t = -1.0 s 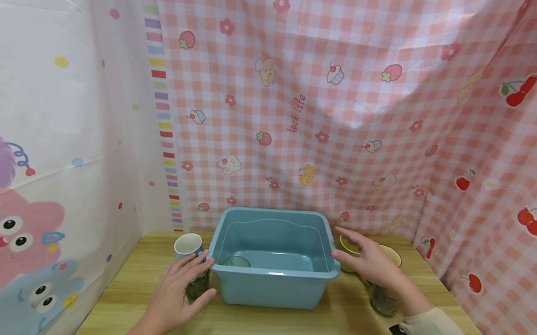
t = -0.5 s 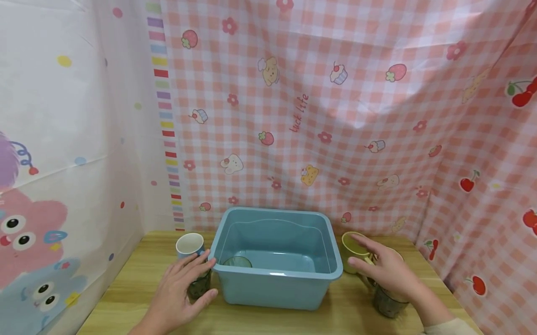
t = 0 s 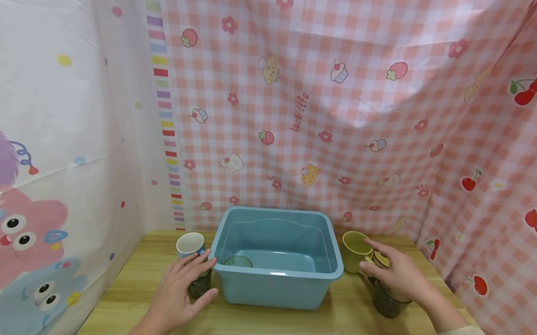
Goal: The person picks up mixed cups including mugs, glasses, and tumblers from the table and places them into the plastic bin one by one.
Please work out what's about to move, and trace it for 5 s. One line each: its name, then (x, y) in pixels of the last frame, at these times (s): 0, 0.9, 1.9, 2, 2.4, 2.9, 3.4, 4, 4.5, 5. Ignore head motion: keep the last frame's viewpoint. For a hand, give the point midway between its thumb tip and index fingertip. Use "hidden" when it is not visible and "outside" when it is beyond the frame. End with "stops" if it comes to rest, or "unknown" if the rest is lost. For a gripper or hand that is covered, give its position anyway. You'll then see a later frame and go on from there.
smoky gray glass tumbler: (389, 298) (389, 298) (389, 294) (388, 294) (389, 294) (391, 293) (393, 289) (392, 278) (389, 259) (379, 240)
right hand: (355, 248) (373, 258) (376, 274) (376, 275) (376, 275) (378, 272) (379, 267) (379, 258) (377, 242) (365, 224)

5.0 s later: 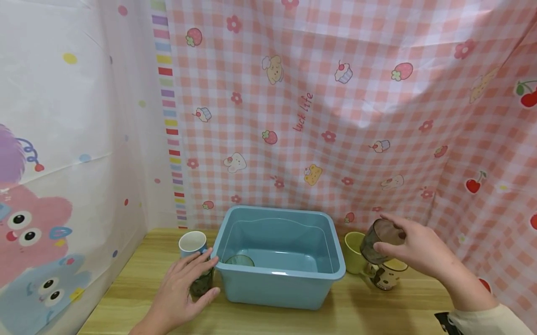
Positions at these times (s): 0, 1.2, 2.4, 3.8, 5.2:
smoky gray glass tumbler: (382, 241) (341, 224) (304, 224) (276, 243) (267, 262)
right hand: (368, 225) (331, 210) (298, 210) (268, 229) (262, 255)

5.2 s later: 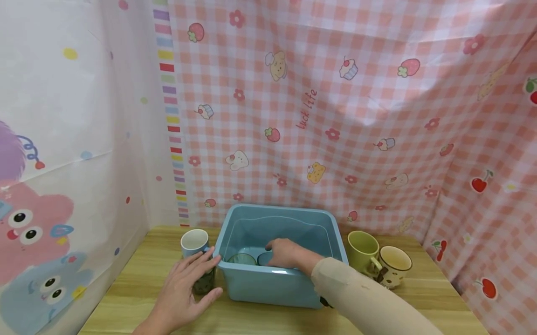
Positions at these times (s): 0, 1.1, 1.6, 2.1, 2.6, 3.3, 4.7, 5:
right hand: (264, 254) (267, 256) (263, 259) (264, 258) (265, 252) (280, 234) (360, 213) (375, 222)

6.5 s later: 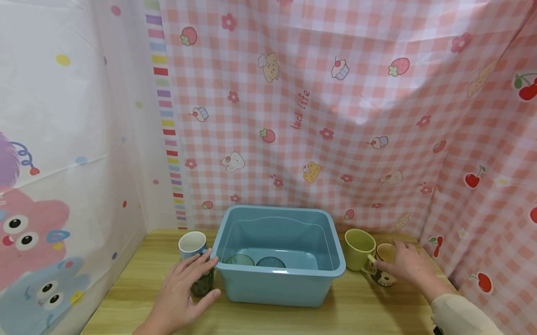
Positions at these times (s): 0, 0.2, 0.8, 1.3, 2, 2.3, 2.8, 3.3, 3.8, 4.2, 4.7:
cream bear mug with brown handle: (387, 265) (387, 265) (391, 268) (395, 271) (398, 273) (398, 272) (397, 273) (401, 271) (403, 262) (404, 260) (405, 257)
right hand: (378, 247) (380, 249) (391, 262) (406, 262) (410, 274) (410, 274) (407, 276) (410, 273) (410, 264) (411, 262) (413, 259)

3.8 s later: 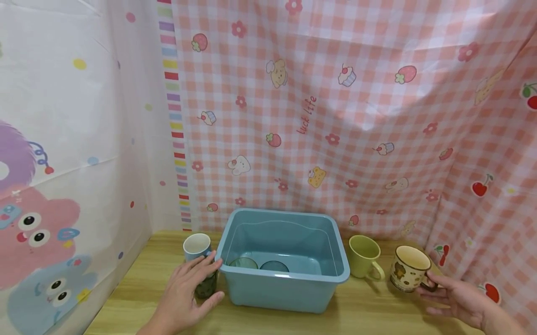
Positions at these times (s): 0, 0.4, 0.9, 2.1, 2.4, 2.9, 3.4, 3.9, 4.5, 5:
cream bear mug with brown handle: (409, 269) (409, 267) (410, 263) (412, 251) (412, 248) (411, 245) (409, 241) (406, 238) (401, 233) (396, 230)
right hand: (415, 271) (416, 269) (418, 266) (422, 257) (422, 255) (423, 252) (424, 249) (420, 245) (416, 240) (410, 237)

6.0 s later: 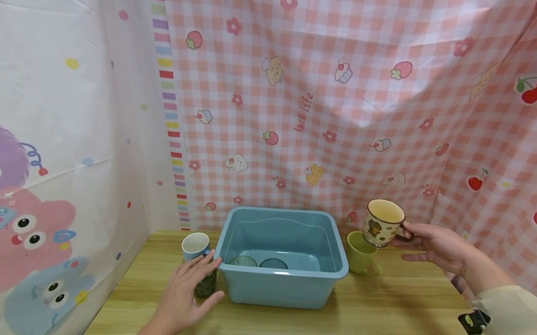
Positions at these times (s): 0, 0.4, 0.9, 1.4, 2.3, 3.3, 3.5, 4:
cream bear mug with brown handle: (382, 223) (377, 223) (373, 222) (365, 220) (353, 218) (341, 216) (340, 216) (333, 215)
right hand: (397, 228) (393, 228) (387, 227) (380, 224) (369, 221) (357, 219) (355, 218) (350, 218)

